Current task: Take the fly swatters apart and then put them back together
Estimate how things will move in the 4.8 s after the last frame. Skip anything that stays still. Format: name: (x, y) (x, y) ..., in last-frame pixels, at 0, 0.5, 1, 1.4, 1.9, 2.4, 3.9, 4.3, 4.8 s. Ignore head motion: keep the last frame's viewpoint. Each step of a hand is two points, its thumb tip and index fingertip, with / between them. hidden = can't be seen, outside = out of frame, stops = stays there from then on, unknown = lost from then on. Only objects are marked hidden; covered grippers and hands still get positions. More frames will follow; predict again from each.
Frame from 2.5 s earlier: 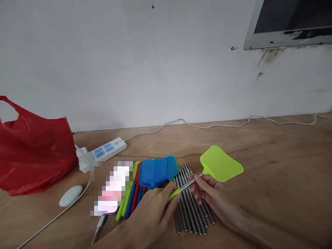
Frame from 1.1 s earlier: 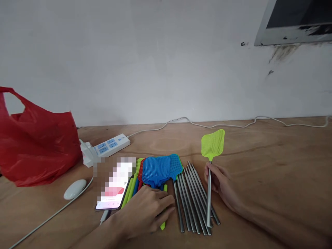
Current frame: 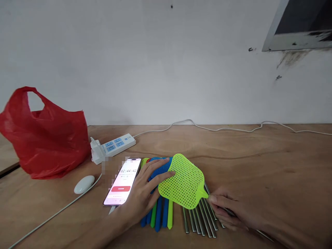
lime green swatter head: (182, 181) (182, 191) (177, 188) (163, 169) (175, 188) (185, 181) (165, 167) stops
telescopic metal rod: (240, 218) (239, 222) (240, 218) (241, 201) (235, 201) (235, 201) (219, 202) stops
left hand: (159, 182)/(174, 175) (162, 184)/(166, 189) (168, 175)/(167, 182) (155, 159)/(155, 162) (171, 178)/(171, 174) (175, 185)/(173, 168) (175, 202)/(180, 204) (182, 218)/(189, 208) (181, 212)/(191, 211)
right hand: (208, 194)/(224, 216) (206, 204)/(228, 226) (206, 199)/(228, 222) (210, 176)/(221, 195) (208, 179)/(204, 185) (209, 184)/(196, 178) (211, 175)/(205, 177) (207, 176)/(205, 180) (207, 177)/(204, 181)

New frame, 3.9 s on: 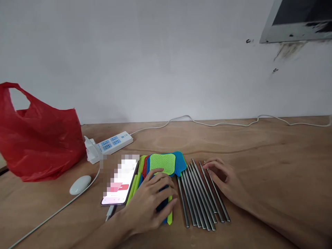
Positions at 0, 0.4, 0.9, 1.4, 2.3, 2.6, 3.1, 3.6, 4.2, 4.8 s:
telescopic metal rod: (183, 202) (183, 202) (184, 211) (189, 207) (183, 220) (183, 226) (185, 228) (187, 233) (193, 236) (195, 234)
left hand: (175, 198)/(180, 200) (182, 214)/(189, 203) (181, 208)/(191, 206) (185, 218)/(196, 200) (175, 226)/(187, 226) (181, 229)/(188, 233) (182, 234)/(187, 233) (185, 237)/(189, 233) (187, 240)/(194, 233) (176, 236)/(196, 229)
right hand: (209, 170)/(204, 172) (206, 171)/(204, 175) (206, 172)/(203, 176) (206, 174)/(204, 178) (207, 175)/(205, 179) (208, 175)/(206, 179) (207, 175)/(205, 179) stops

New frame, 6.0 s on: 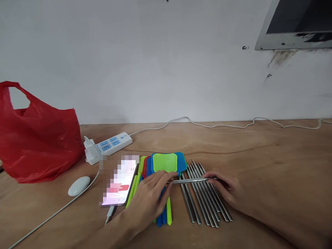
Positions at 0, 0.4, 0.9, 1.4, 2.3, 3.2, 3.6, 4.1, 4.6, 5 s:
lime green handle grip: (169, 209) (169, 209) (169, 209) (169, 209) (175, 205) (168, 195) (166, 199) (162, 198) (166, 195) (168, 193)
telescopic metal rod: (192, 181) (214, 154) (210, 156) (208, 161) (207, 162) (217, 166) (213, 168) (204, 177) (196, 176) (200, 175)
left hand: (171, 184)/(179, 178) (172, 190)/(166, 193) (175, 202)/(170, 192) (172, 204)/(169, 182) (179, 212)/(184, 189) (173, 192)/(165, 212) (175, 198)/(167, 213) (173, 196)/(166, 218) (168, 186)/(171, 211) (176, 191)/(177, 202)
right hand: (209, 181)/(202, 180) (215, 158)/(213, 163) (211, 166)/(207, 167) (209, 169)/(204, 162) (208, 171)/(203, 164) (215, 159)/(210, 168) (214, 157)/(210, 164) (209, 162)/(207, 169) (209, 167)/(199, 170) (213, 166)/(207, 167)

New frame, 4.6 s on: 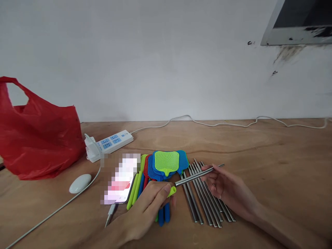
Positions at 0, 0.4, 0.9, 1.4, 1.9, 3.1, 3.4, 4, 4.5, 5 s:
lime green swatter head: (167, 161) (167, 161) (167, 161) (167, 161) (172, 170) (172, 173) (170, 171) (168, 170) (168, 169) (167, 160)
lime green handle grip: (168, 194) (169, 192) (173, 196) (189, 202) (238, 213) (248, 218) (250, 221) (248, 222) (247, 223) (242, 217)
telescopic metal rod: (198, 175) (202, 174) (201, 184) (209, 173) (219, 169) (207, 185) (205, 196) (204, 197) (203, 196) (204, 186)
left hand: (169, 185)/(172, 211) (178, 191)/(179, 201) (181, 199)/(185, 196) (172, 188)/(178, 182) (173, 186)/(173, 167) (177, 187)/(165, 173) (174, 182)/(163, 170) (172, 178)/(163, 170) (172, 180)/(162, 169) (160, 168)/(162, 163)
right hand: (212, 166)/(201, 170) (216, 165)/(209, 166) (204, 182)/(201, 181) (211, 167)/(205, 174) (214, 159)/(212, 170) (206, 180)/(195, 179) (204, 192)/(194, 192) (203, 195)/(193, 195) (203, 193)/(192, 191) (201, 183)/(192, 181)

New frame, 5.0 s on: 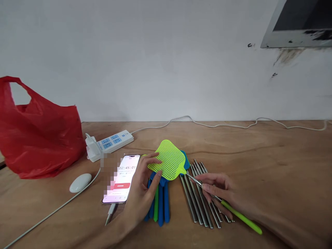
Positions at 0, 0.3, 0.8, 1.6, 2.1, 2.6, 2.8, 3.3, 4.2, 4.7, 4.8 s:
lime green swatter head: (167, 160) (167, 160) (167, 169) (172, 168) (199, 139) (228, 146) (233, 154) (219, 176) (233, 167) (229, 187) (233, 177)
lime green handle grip: (242, 217) (240, 216) (243, 221) (247, 222) (244, 222) (177, 196) (170, 185) (166, 187) (163, 197) (152, 205) (152, 206)
telescopic metal rod: (203, 187) (204, 188) (204, 196) (207, 195) (219, 177) (200, 174) (195, 172) (189, 181) (188, 191) (185, 198) (185, 198)
left hand: (161, 168)/(162, 163) (162, 170)/(157, 153) (165, 174)/(160, 158) (167, 175)/(164, 168) (171, 188)/(177, 191) (180, 198)/(185, 193) (174, 186)/(178, 187) (170, 187)/(172, 188) (171, 197)/(163, 203) (160, 207)/(148, 218) (161, 207)/(150, 219)
right hand: (201, 184)/(192, 181) (201, 186)/(192, 181) (201, 195)/(194, 193) (202, 192)/(196, 191) (212, 165)/(209, 168) (210, 170)/(202, 167) (206, 181)/(198, 177) (208, 176)/(198, 173) (203, 185)/(214, 194) (211, 195)/(212, 202) (211, 193)/(213, 203)

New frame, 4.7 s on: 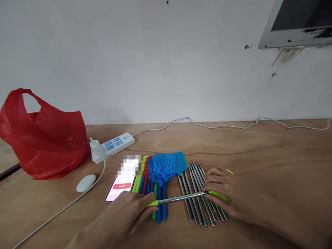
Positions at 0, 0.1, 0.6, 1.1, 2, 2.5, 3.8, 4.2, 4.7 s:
lime green swatter head: (222, 188) (226, 179) (223, 181) (216, 178) (219, 189) (225, 184) (238, 153) (211, 151) (208, 159)
lime green handle grip: (151, 204) (151, 205) (166, 213) (162, 205) (153, 220) (160, 214) (191, 205) (248, 227) (247, 224)
telescopic metal rod: (182, 198) (181, 198) (184, 206) (185, 193) (180, 206) (187, 201) (212, 181) (226, 181) (223, 183)
left hand: (158, 206)/(147, 216) (159, 206)/(149, 218) (169, 214)/(163, 221) (171, 202)/(167, 214) (167, 216)/(165, 222) (173, 211)/(173, 214) (186, 200)/(190, 202) (167, 192)/(170, 200) (156, 193)/(158, 200)
right hand: (206, 195)/(208, 202) (207, 194)/(208, 203) (201, 199)/(201, 209) (215, 165)/(210, 159) (226, 185)/(226, 176) (228, 177)/(225, 177) (216, 172)/(215, 184) (219, 170)/(218, 176) (218, 180)/(220, 184)

